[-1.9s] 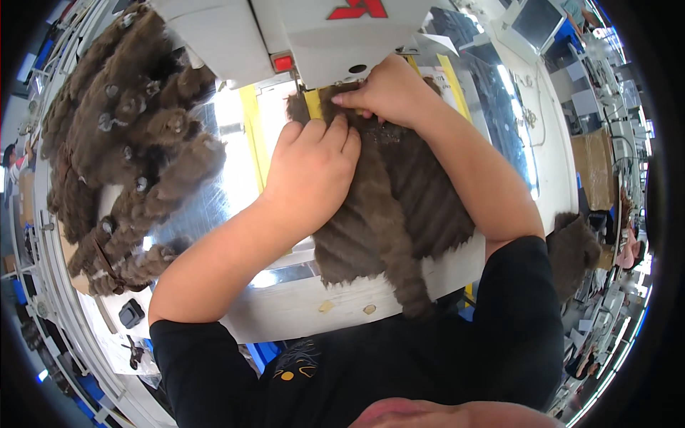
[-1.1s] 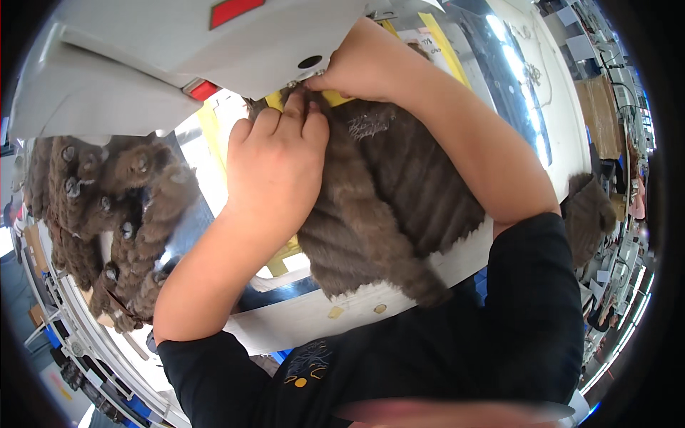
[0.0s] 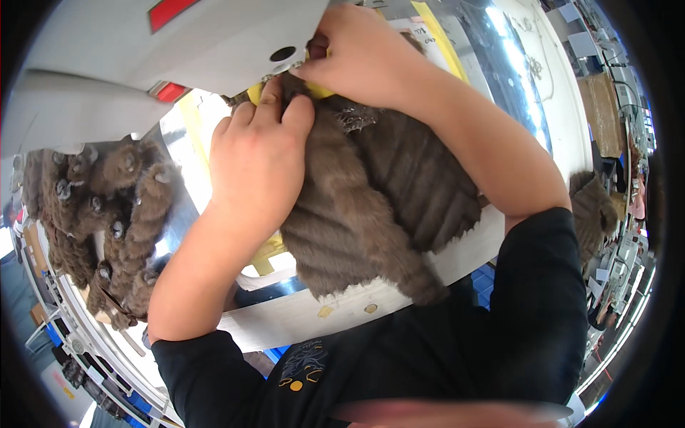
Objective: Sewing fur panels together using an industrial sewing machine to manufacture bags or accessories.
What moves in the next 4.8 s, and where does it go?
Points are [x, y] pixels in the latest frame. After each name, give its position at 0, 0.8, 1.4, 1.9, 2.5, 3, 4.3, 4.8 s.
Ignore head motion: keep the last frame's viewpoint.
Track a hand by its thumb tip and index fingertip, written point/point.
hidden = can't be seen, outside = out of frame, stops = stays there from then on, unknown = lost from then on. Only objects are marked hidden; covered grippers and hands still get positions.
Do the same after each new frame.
brown fur bag panel with silver logo: [383, 187] [370, 180] [367, 178] [386, 174] [389, 171] [387, 166] [366, 161] [371, 171]
brown fur handle strap: [362, 198] [358, 200] [351, 197] [360, 194] [373, 192] [377, 191] [346, 191] [325, 205]
left hand: [283, 126]/[286, 112] [289, 134]/[290, 112] [288, 138]/[289, 115] [292, 138]/[300, 106] [321, 201]/[330, 117] [325, 192]/[328, 111] [291, 170]/[286, 88] [258, 168]/[263, 83]
right hand: [311, 61]/[307, 56] [329, 96]/[308, 90] [327, 100]/[310, 93] [343, 91]/[324, 88] [345, 84]/[323, 80] [344, 70]/[318, 73] [337, 52]/[311, 56] [328, 102]/[305, 97]

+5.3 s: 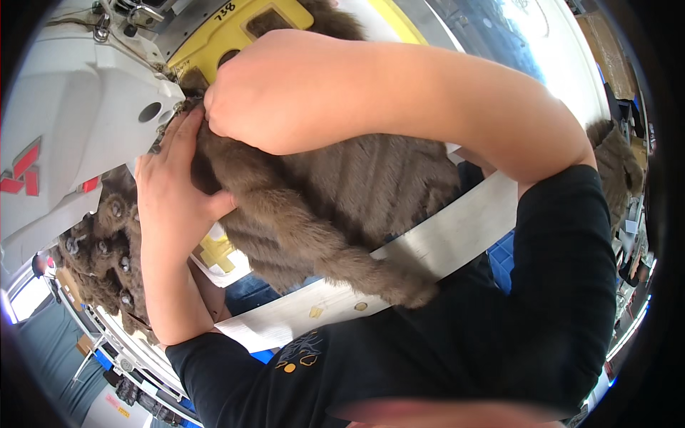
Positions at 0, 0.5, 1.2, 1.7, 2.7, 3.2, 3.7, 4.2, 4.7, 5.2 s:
brown fur bag panel with silver logo: [332, 177] [330, 194] [335, 186] [331, 159] [263, 181] [266, 170] stops
brown fur handle strap: [289, 219] [285, 227] [290, 228] [320, 244] [188, 322] [255, 321] [267, 305] [256, 300] [222, 302] [233, 297]
left hand: [215, 192]/[196, 110] [229, 214]/[209, 125] [235, 216]/[214, 126] [287, 254]/[280, 184] [210, 399]/[199, 396] [323, 381]/[309, 370] [312, 322]/[305, 301] [330, 335]/[280, 298] [348, 344]/[339, 332] [341, 291]/[334, 288]
right hand: [256, 118]/[259, 115] [266, 139]/[271, 134] [272, 134]/[275, 131] [266, 121]/[251, 128] [255, 182]/[245, 177] [298, 356]/[319, 347] [338, 363]/[362, 349] [361, 351]/[374, 332] [389, 293]/[399, 276] [388, 309]/[373, 294]

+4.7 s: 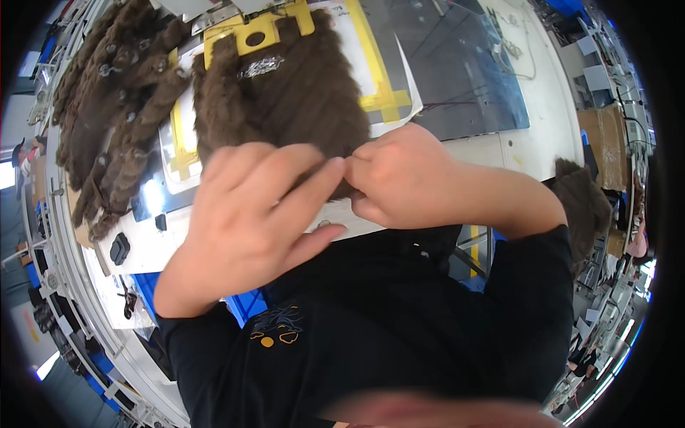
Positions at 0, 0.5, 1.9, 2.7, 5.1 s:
brown fur bag panel with silver logo: [287, 107] [287, 107] [296, 133] stops
brown fur handle strap: [227, 126] [248, 110] [281, 130] [283, 124] [278, 114]
left hand: [311, 226]/[317, 174] [325, 162]/[326, 140] [282, 71]/[300, 43] [276, 56]/[285, 41] [278, 50]/[283, 42]
right hand: [361, 195]/[373, 181] [366, 166]/[362, 128] [299, 33]/[301, 20] [300, 24]/[306, 16] [319, 34]/[319, 40]

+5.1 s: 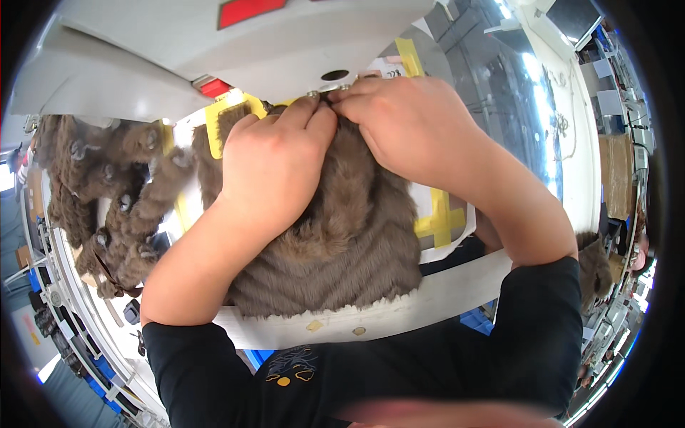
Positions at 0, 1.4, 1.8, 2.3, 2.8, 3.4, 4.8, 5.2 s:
brown fur bag panel with silver logo: [321, 219] [311, 239] [303, 242] [299, 231] [292, 226] [319, 206] [342, 225] [308, 243]
brown fur handle strap: [316, 233] [355, 223] [356, 209] [360, 189] [346, 184] [301, 215] [315, 245] [285, 244]
left hand: [312, 135]/[318, 122] [321, 171]/[341, 130] [325, 166]/[339, 126] [320, 149]/[331, 111] [300, 151]/[311, 114] [284, 148]/[304, 106] [286, 191]/[312, 148] [258, 188]/[299, 126]
right hand: [369, 116]/[367, 121] [386, 92]/[356, 94] [390, 85]/[359, 86] [383, 65]/[373, 53] [374, 64]/[359, 53] [369, 116]/[335, 105] [369, 150]/[369, 147] [345, 149]/[349, 142]

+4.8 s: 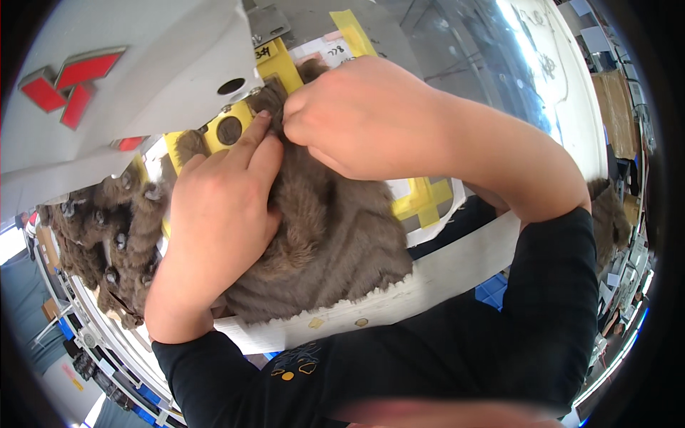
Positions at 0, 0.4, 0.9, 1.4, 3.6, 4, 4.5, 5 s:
brown fur bag panel with silver logo: [321, 219] [297, 244] [285, 232] [373, 217] [611, 264] stops
brown fur handle strap: [291, 248] [263, 252] [256, 231] [351, 190] hidden hidden hidden hidden
left hand: [253, 199]/[267, 152] [226, 203]/[250, 132] [226, 185]/[251, 116] [321, 207]/[321, 177] unknown
right hand: [328, 138]/[329, 134] [302, 143]/[307, 134] [291, 133]/[292, 122] [389, 100]/[383, 73] [623, 164]/[625, 157] [526, 107]/[522, 94] [460, 96]/[451, 83] [463, 83]/[454, 71]

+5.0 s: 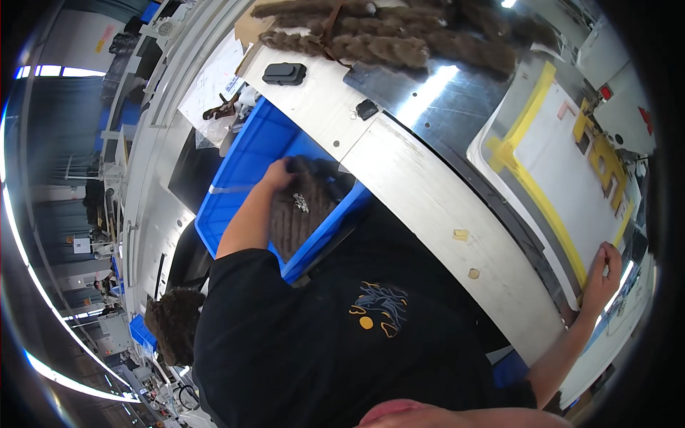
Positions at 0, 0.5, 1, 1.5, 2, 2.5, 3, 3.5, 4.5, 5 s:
brown fur bag panel with silver logo and black tabs: [295, 214] [293, 214] [295, 212] [294, 219] [299, 221] [290, 237] [284, 175] [589, 361] [554, 327] [530, 275]
left hand: [296, 174]/[293, 160] [291, 183]/[290, 176] [298, 190]/[291, 185] [292, 201]/[287, 195] [311, 206]/[306, 199] [307, 226]/[294, 223] [232, 184]/[234, 168] [505, 275]/[561, 159] [537, 237]/[576, 213] [563, 156]/[564, 147]
right hand: [604, 253]/[607, 244] [603, 255]/[605, 247] [603, 256]/[605, 248] [602, 256]/[604, 249] [602, 256]/[603, 248] [602, 255]/[604, 246] [597, 252]/[600, 245] [570, 316]/[590, 255] [578, 336]/[594, 332] [589, 218]/[586, 214]

